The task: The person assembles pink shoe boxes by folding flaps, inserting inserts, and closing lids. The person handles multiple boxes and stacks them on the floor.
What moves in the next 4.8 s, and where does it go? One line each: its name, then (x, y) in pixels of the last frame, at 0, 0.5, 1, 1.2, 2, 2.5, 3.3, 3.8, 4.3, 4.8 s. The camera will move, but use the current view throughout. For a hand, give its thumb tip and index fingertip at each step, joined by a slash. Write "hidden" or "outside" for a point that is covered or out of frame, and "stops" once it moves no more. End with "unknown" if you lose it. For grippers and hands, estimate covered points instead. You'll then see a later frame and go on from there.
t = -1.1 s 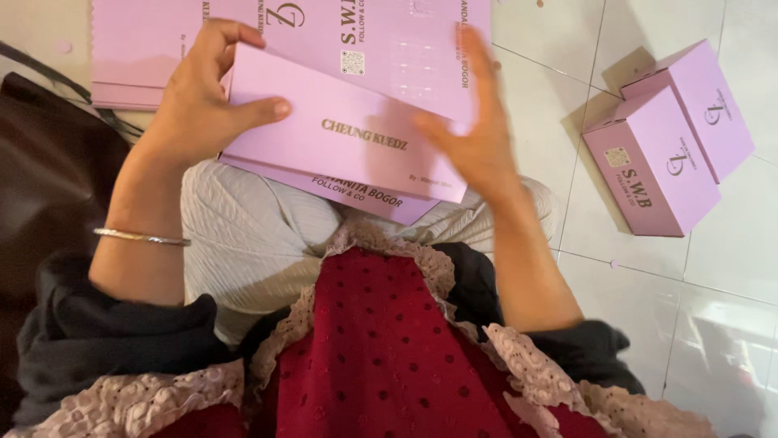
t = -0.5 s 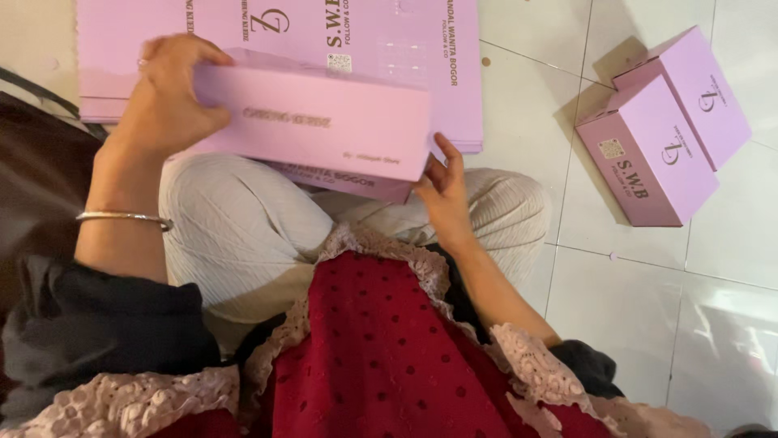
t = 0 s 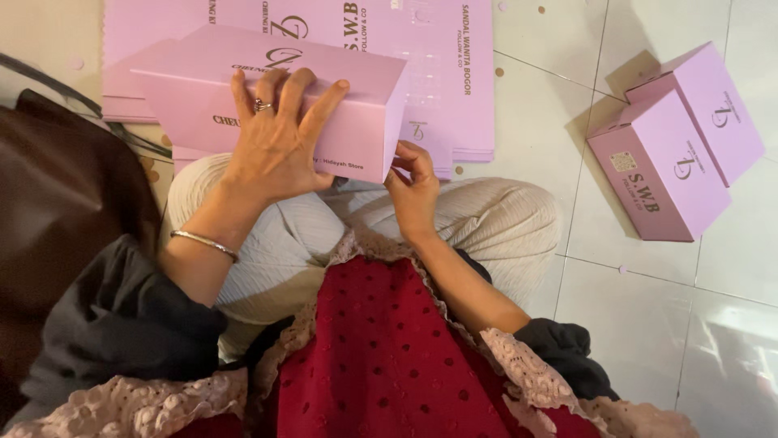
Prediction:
pink shoe box: (282, 103) (284, 104) (294, 101) (295, 102) (293, 89) (384, 162) (359, 270) (315, 234) (346, 182) (354, 172)
left hand: (331, 177)/(344, 84) (334, 169)/(365, 94) (343, 149)/(377, 99) (350, 128)/(379, 99) (357, 155)/(355, 103) (181, 273)/(110, 117) (219, 384)/(171, 227) (102, 349)/(35, 159) (190, 292)/(145, 158) (208, 253)/(169, 161)
right hand: (382, 167)/(392, 148) (409, 154)/(392, 146) (424, 118)/(366, 136) (417, 115)/(365, 136) (390, 127)/(373, 126) (519, 238)/(490, 182) (547, 296)/(517, 186) (506, 175)/(477, 113) (472, 128)/(426, 112) (526, 135)/(471, 117)

